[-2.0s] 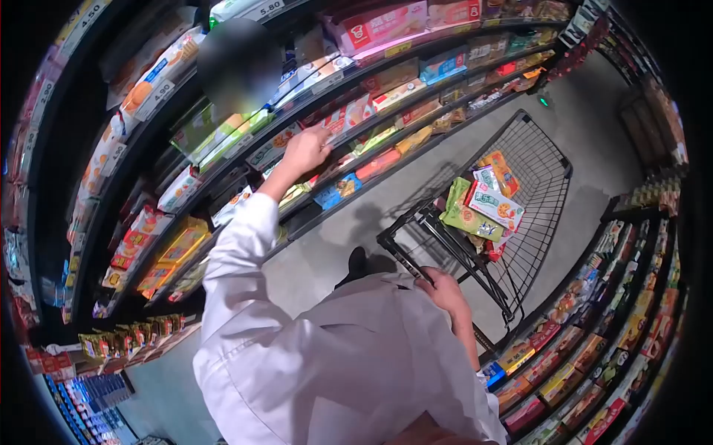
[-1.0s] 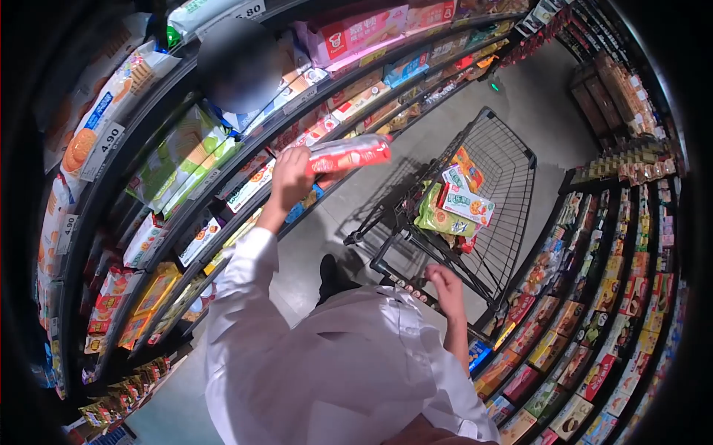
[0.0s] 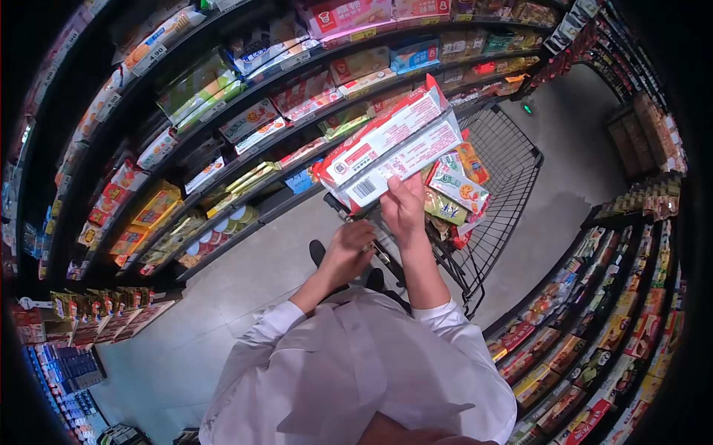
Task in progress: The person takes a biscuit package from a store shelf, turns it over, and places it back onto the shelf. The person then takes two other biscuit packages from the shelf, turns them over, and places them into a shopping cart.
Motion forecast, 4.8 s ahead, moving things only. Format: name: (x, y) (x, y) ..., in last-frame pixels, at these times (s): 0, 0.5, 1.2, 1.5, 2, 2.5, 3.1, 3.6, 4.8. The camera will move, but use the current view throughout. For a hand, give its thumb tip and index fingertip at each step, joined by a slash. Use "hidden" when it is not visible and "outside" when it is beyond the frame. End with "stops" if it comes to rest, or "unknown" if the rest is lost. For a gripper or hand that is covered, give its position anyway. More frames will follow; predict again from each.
red and white strawberry wafer package: (389, 146) (396, 140) (396, 137) (397, 142) (359, 210) (309, 185) (325, 179) (329, 172) (347, 189)
left hand: (370, 249)/(372, 233) (382, 257)/(383, 247) (380, 253)/(382, 242) (380, 254)/(382, 243) (331, 211)/(331, 174) (294, 181)/(300, 176) (264, 188)/(280, 185) (295, 213)/(292, 191) (302, 219)/(293, 188)
right hand: (392, 178)/(399, 149) (401, 169)/(408, 141) (404, 164)/(408, 138) (405, 170)/(408, 142) (385, 180)/(348, 160) (348, 204)/(333, 208) (352, 188)/(347, 177) (354, 189)/(348, 171) (358, 195)/(354, 159)

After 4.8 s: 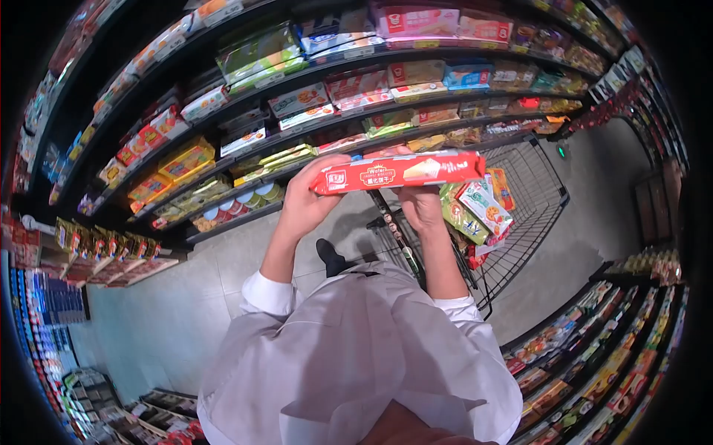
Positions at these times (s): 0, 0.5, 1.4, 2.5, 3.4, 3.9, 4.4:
red and white strawberry wafer package: (398, 172) (421, 184) (418, 185) (412, 170) (353, 94) (362, 96) (362, 95)
left hand: (347, 192)/(346, 160) (406, 267)/(400, 228) (405, 258)/(400, 227) (394, 228)/(387, 198) (342, 108)/(338, 101) (347, 104)/(334, 107) (348, 108)/(334, 111)
right hand: (403, 183)/(405, 150) (430, 168)/(399, 152) (427, 172)/(397, 153) (426, 179)/(421, 166) (404, 227)/(405, 220) (407, 230)/(408, 226) (410, 239)/(408, 234)

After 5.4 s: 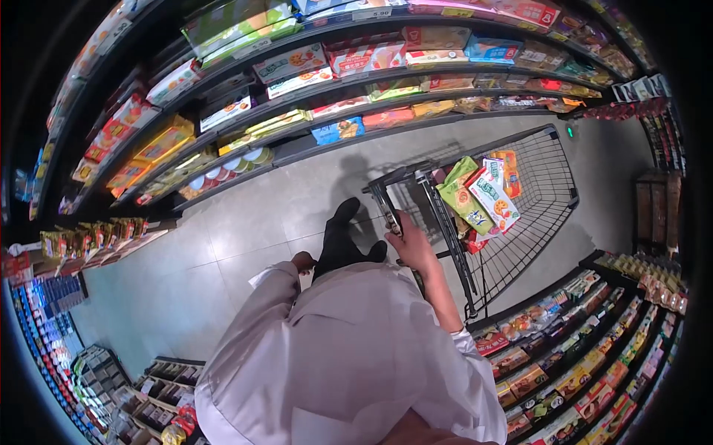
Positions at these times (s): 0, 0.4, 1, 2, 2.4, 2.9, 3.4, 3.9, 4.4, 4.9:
left hand: (318, 261)/(312, 268) (326, 264)/(325, 262) (333, 260)/(330, 263) (384, 217)/(382, 214) (388, 214)/(386, 208) (381, 219)/(380, 210) (340, 257)/(337, 258) (339, 256)/(331, 256) (333, 256)/(329, 258) (333, 259)/(330, 258)
right hand: (390, 236)/(396, 213) (392, 243)/(396, 223) (404, 253)/(405, 231) (384, 218)/(396, 198) (387, 205)/(385, 193) (377, 212)/(385, 204) stops

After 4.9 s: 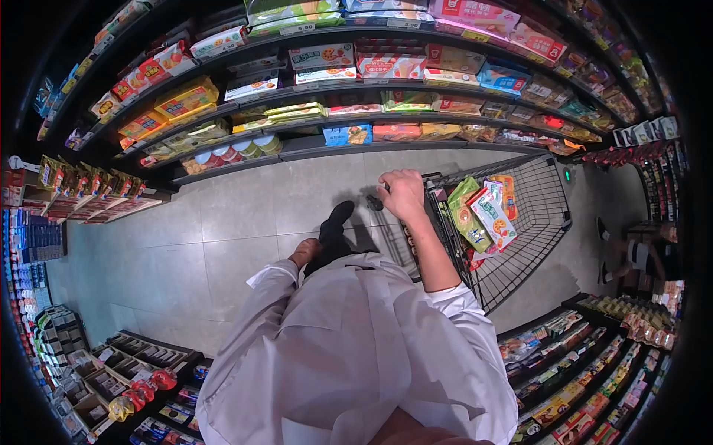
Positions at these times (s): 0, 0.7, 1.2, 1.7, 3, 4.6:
green Garden lemon wafer package: (410, 102) (410, 102) (410, 102) (410, 102) (410, 102) (393, 112)
left hand: (324, 248)/(320, 248) (323, 246)/(319, 247) (322, 246)/(319, 247) (323, 246)/(320, 247) (377, 115)/(374, 112) (380, 104)/(377, 102)
right hand: (382, 190)/(385, 184) (381, 188)/(384, 182) (381, 188)/(385, 182) (383, 181)/(387, 176) (393, 163)/(398, 155) (398, 155)/(401, 148)

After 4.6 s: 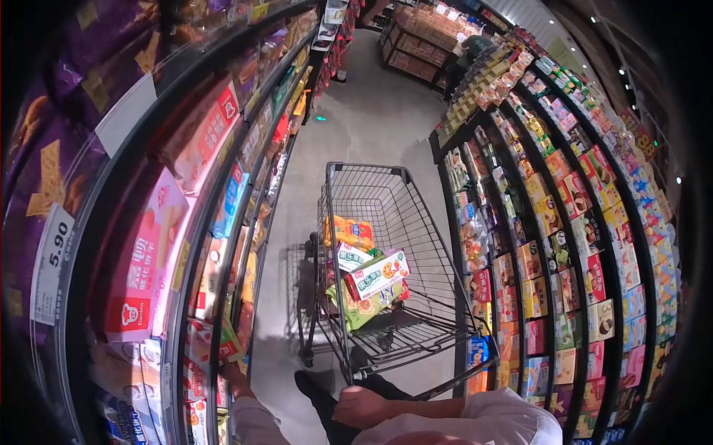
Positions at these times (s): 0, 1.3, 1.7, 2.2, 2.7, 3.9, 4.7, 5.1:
green Garden lemon wafer package: (230, 340) (253, 414) outside outside outside outside outside outside
left hand: (221, 357)/(216, 355) outside outside outside outside outside outside outside
right hand: (346, 423)/(337, 417) (253, 366)/(247, 359) (271, 412)/(252, 408) (280, 424)/(262, 427) (273, 422)/(259, 422) (282, 431)/(263, 424) (279, 431)/(253, 423) (281, 419)/outside

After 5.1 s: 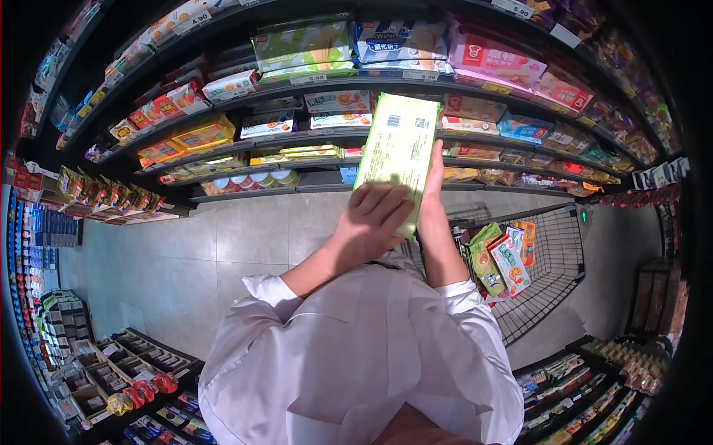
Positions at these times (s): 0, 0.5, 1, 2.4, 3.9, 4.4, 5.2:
green Garden lemon wafer package: (394, 164) (372, 180) (318, 144) (377, 113) (443, 114) (437, 111) (449, 123)
left hand: (393, 227)/(405, 200) (349, 144)/(362, 146) (277, 145)/(285, 132) (354, 87)/(364, 85) (390, 126)/(386, 81) (382, 125)/(378, 82) (390, 125)/(388, 86)
right hand: (441, 142)/(398, 131) (411, 144)/(372, 144) (401, 158)/(376, 139) (396, 128)/(396, 113) (457, 134)/(463, 121) unknown

